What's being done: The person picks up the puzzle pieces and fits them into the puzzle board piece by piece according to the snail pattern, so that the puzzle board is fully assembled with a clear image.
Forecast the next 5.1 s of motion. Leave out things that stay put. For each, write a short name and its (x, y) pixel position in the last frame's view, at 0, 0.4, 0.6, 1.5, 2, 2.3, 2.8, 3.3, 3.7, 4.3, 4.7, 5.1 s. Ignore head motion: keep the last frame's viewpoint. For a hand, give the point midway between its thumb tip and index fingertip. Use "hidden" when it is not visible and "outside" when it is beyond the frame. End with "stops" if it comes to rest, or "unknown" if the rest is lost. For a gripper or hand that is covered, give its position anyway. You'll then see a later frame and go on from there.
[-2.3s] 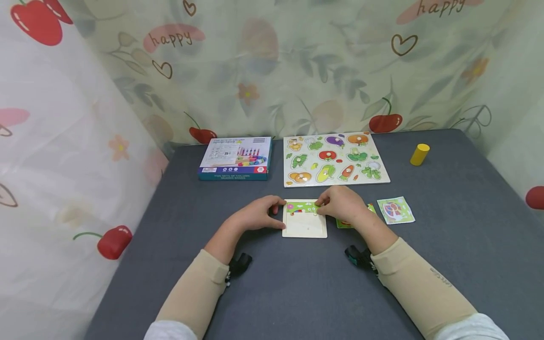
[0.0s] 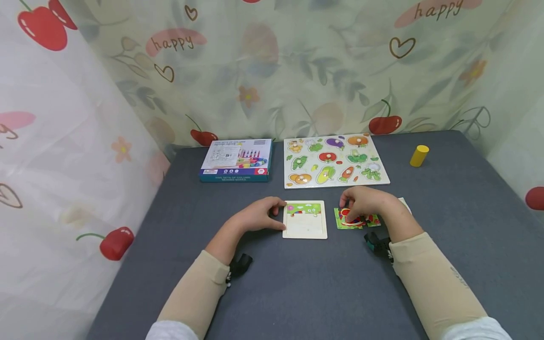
green jigsaw piece with red shell patch: (342, 212) (342, 212) (342, 212) (341, 212) (340, 212) (342, 206) (345, 187) (341, 176) (323, 173) (301, 185) (294, 195) (293, 202)
right hand: (341, 213) (342, 212) (342, 213) (340, 214) (340, 212) (341, 207) (344, 190) (339, 179) (320, 173) (300, 184) (293, 194) (292, 200)

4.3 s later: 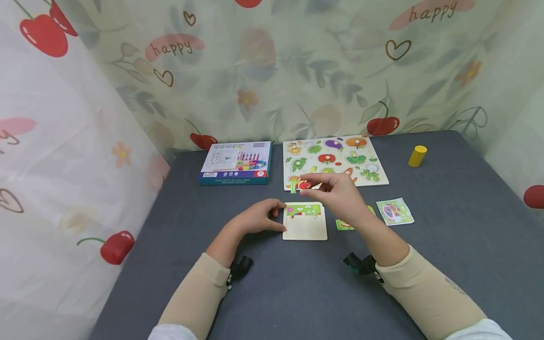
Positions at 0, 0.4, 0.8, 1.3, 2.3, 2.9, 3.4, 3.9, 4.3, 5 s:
green jigsaw piece with red shell patch: (300, 186) (293, 196) (293, 203) (293, 211) (294, 218) stops
right hand: (299, 185) (293, 195) (292, 202) (293, 209) (293, 218) stops

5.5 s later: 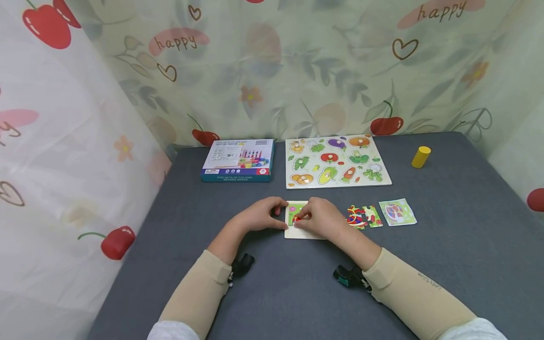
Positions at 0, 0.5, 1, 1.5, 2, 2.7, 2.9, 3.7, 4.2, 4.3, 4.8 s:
right hand: (295, 220) (295, 218) (294, 210) (299, 198) (316, 185) (343, 184) (347, 189) (351, 205) (349, 206) (349, 205) (346, 200)

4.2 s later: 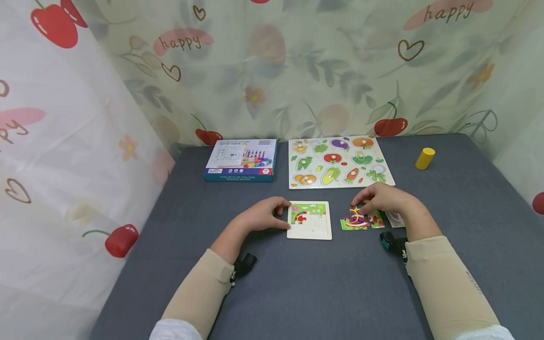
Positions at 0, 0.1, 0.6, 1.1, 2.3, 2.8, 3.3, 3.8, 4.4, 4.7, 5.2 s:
red, yellow and purple jigsaw piece: (358, 212) (356, 211) (353, 206) (354, 209) (352, 209) (352, 208) (353, 206) (351, 181) (344, 171) (329, 178) (309, 195)
right hand: (352, 207) (352, 206) (349, 201) (350, 204) (348, 210) (348, 208) (347, 205) (347, 182) (343, 169) (329, 177) (309, 195)

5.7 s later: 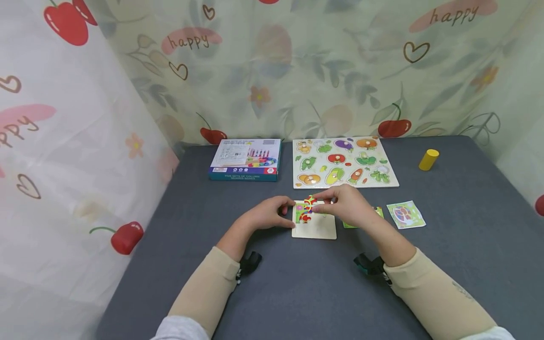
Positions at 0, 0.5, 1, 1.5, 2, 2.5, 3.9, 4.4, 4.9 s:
red, yellow and purple jigsaw piece: (309, 205) (312, 214) (313, 218) stops
right hand: (310, 203) (312, 212) (312, 216) (311, 216) (311, 217) (315, 207) (368, 188) (374, 196) (374, 207)

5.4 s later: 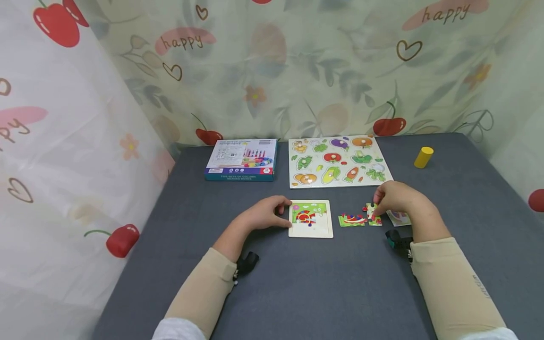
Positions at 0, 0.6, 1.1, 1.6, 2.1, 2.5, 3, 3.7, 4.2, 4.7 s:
green jigsaw piece with snail face: (371, 209) (371, 206) (369, 189) (361, 179) (337, 181) (322, 193) (316, 210) (321, 217) stops
right hand: (371, 208) (366, 200) (367, 185) (358, 175) (333, 179) (320, 192) (314, 208) (319, 214) stops

